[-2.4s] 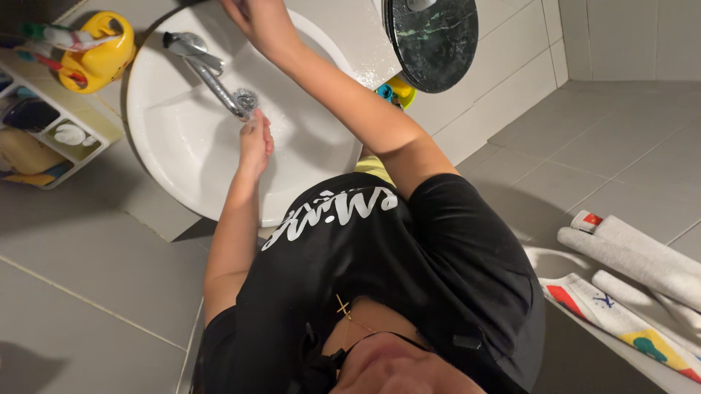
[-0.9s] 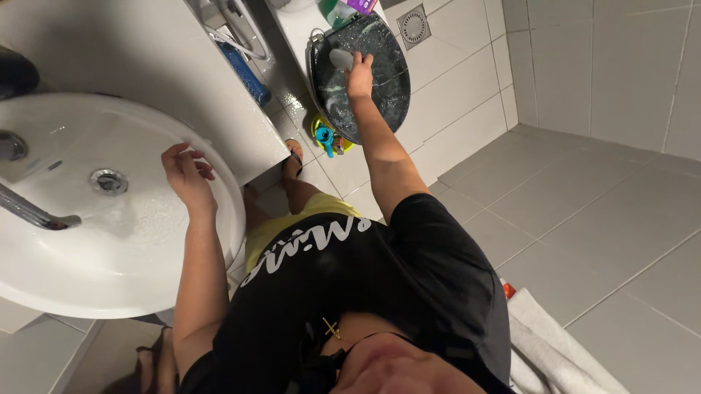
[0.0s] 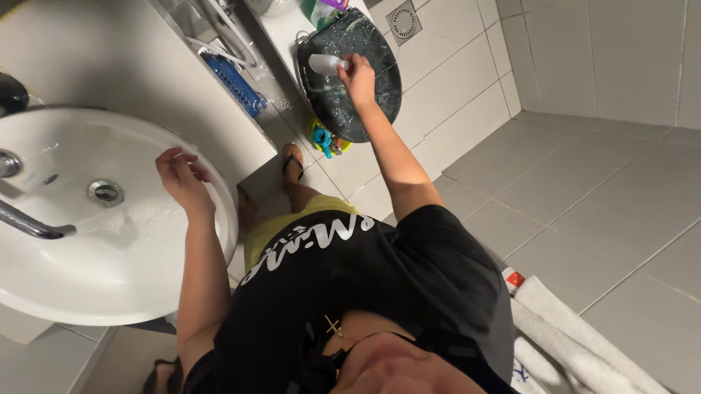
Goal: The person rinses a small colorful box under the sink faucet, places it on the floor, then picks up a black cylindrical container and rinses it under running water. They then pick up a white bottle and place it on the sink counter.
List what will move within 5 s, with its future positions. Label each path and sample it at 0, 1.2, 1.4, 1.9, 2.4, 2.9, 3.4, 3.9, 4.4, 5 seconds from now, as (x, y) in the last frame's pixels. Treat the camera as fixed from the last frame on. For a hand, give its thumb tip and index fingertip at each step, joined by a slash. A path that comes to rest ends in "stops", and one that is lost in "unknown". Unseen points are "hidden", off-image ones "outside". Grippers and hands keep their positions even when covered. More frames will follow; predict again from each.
white bottle with blue label: (326, 65) (182, 256) (182, 266) (176, 280) (177, 273) (178, 291) (98, 281) (171, 302) (190, 305) outside
left hand: (178, 159)/(179, 150) (201, 256)/(170, 228) (202, 272)/(180, 239) (201, 279)/(181, 249) (198, 267)/(181, 245) (202, 281)/(186, 261) (141, 253)/(100, 239) (201, 293)/(180, 270) (214, 312)/(200, 278) (16, 300)/outside
right hand: (338, 67)/(344, 57) (205, 257)/(183, 251) (197, 278)/(172, 277) (184, 287)/(162, 284) (172, 293)/(155, 282) (169, 309)/(155, 304) (89, 300)/(66, 300) (167, 317)/(158, 308) (185, 324)/(167, 318) (158, 304)/(142, 298)

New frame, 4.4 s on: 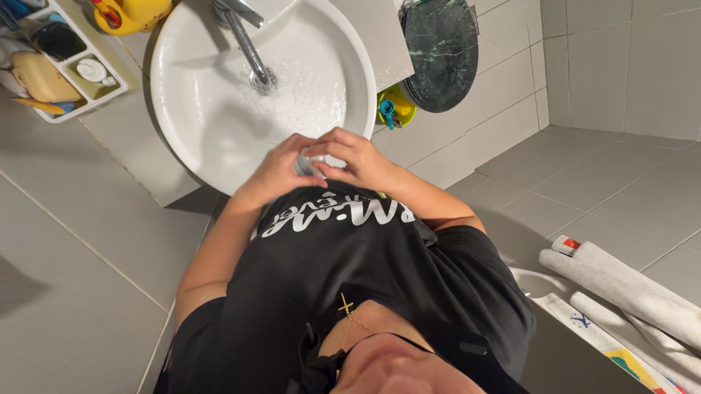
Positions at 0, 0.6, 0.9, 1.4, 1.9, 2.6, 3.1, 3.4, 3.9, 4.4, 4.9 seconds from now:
white bottle with blue label: (310, 164) (143, 126) (110, 136) (108, 146) (109, 142) (116, 155) (116, 155) (116, 155) (116, 155) (116, 155) hidden
left hand: (323, 182)/(316, 145) (155, 127)/(113, 123) (126, 141)/(86, 136) (118, 152)/(75, 142) (120, 143)/(55, 132) (191, 124)/(185, 127) (253, 122)/(256, 117) (269, 121)/(275, 115) (325, 110)/(330, 103) (393, 94)/(398, 86) (384, 96)/(389, 87)
right hand: (317, 168)/(308, 154) (298, 141)/(289, 128) (295, 138)/(286, 127) (296, 140)/(288, 127) (299, 141)/(293, 129) (303, 144)/(300, 140) (316, 141)/(327, 149) (327, 131)/(331, 145) (362, 112)/(352, 110) (416, 100)/(399, 88) (415, 98)/(396, 86)

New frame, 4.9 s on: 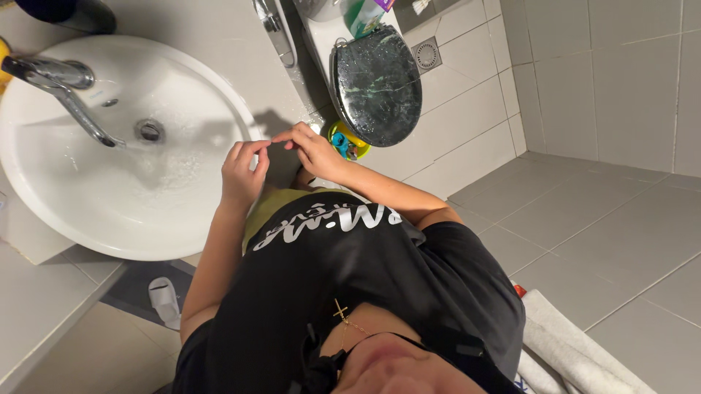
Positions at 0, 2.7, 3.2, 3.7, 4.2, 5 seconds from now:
clear soap dispenser with white pump: hidden hidden hidden hidden (241, 10) (247, 34)
left hand: (263, 151)/(265, 142) (267, 72)/(253, 45) (268, 69)/(254, 42) (268, 69)/(254, 43) (262, 65)/(242, 38) (279, 51)/(221, 26)

